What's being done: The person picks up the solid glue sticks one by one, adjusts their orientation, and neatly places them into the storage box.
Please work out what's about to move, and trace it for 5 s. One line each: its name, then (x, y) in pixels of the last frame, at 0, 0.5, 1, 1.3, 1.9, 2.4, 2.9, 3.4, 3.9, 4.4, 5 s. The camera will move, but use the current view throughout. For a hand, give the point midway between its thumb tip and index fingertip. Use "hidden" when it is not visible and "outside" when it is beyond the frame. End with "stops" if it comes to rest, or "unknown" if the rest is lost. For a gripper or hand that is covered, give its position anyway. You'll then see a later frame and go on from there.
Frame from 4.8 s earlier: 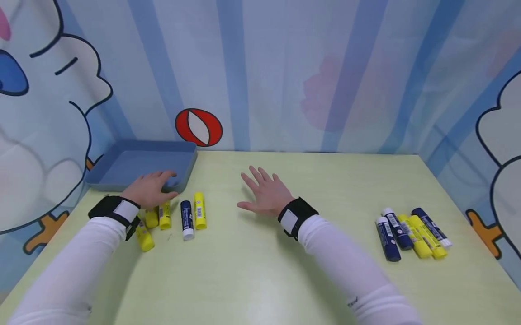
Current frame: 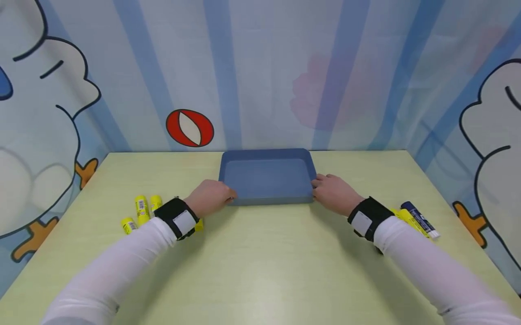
blue-gray plastic tray: (268, 177) (276, 192) (280, 208) (281, 212) stops
navy glue stick with white base: hidden (373, 224) (373, 224) (373, 224) (373, 224) (373, 224) (373, 224) (373, 224) (375, 235) (374, 234) (371, 232)
left hand: (234, 198) (240, 219) (245, 237) (244, 242) (229, 199) (234, 200) stops
right hand: (312, 195) (323, 212) (333, 229) (334, 233) (334, 235) (332, 239) (326, 234) (357, 205) (366, 217) (360, 218) (358, 217)

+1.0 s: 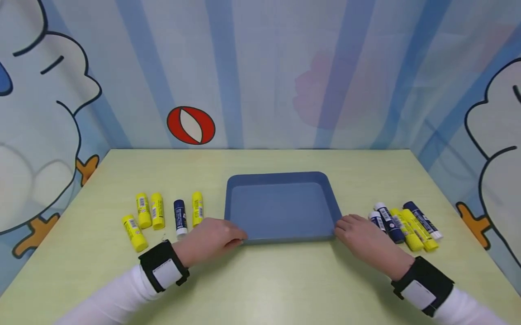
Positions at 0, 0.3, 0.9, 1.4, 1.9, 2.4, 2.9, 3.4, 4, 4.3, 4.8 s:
navy glue stick with white base: (379, 225) (379, 225) (379, 225) (379, 225) (379, 225) (379, 225) (378, 237) (377, 236) (374, 234) (372, 226) (346, 202)
left hand: (245, 236) (245, 241) (230, 198) (235, 199) stops
right hand: (335, 228) (335, 232) (335, 234) (333, 238) (327, 233) (359, 205) (367, 217) (362, 218) (360, 217) (359, 209) (339, 186)

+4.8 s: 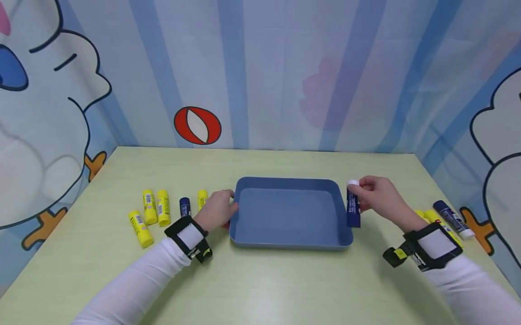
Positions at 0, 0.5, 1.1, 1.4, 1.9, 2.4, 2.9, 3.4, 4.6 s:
navy glue stick with white base: (353, 203) (319, 202) (300, 199) (296, 199) (292, 198) (289, 209) (286, 216) (283, 217) (252, 209)
left hand: (239, 197) (239, 196) (263, 188) (272, 194) (273, 198) (271, 197) (271, 200) (267, 198) (238, 204)
right hand: (343, 188) (322, 188) (307, 192) (304, 192) (302, 192) (293, 201) (284, 213) (279, 215) (255, 208)

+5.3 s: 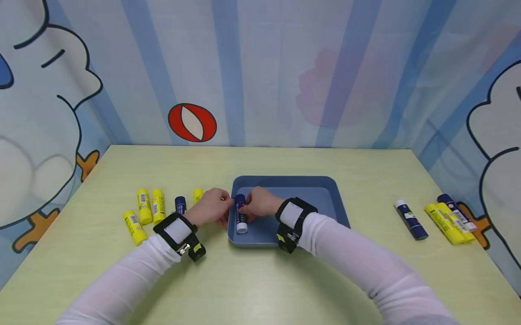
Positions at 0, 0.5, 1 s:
right hand: (244, 209) (245, 203) (277, 190)

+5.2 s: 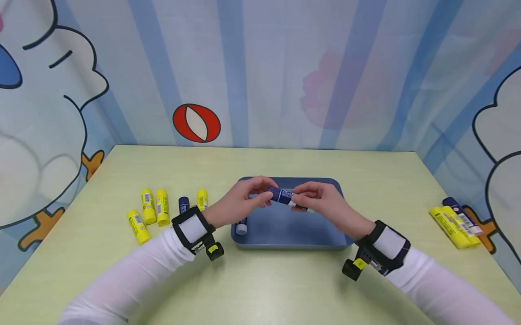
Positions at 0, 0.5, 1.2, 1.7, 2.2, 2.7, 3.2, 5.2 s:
navy glue stick with white base: (289, 199) (287, 217) (283, 202) (268, 210) (263, 213) (257, 215) (253, 215) (253, 217)
left hand: (274, 190) (275, 199) (237, 186) (237, 206) stops
right hand: (290, 193) (282, 213) (278, 199) (267, 208) (261, 210) (255, 211) (254, 212) (430, 214)

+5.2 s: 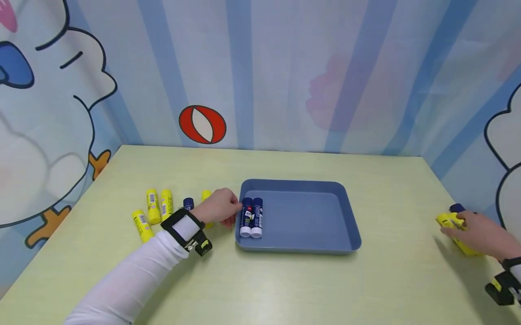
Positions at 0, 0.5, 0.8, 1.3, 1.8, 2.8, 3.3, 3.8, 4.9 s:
yellow glue stick: (455, 234) (452, 234) (450, 234) (446, 235) (417, 222) (349, 192) (315, 189) (303, 188) (293, 209)
left hand: (242, 208) (242, 208) (242, 208) (242, 208) (242, 208) (242, 204) (262, 184) (281, 188) (278, 200)

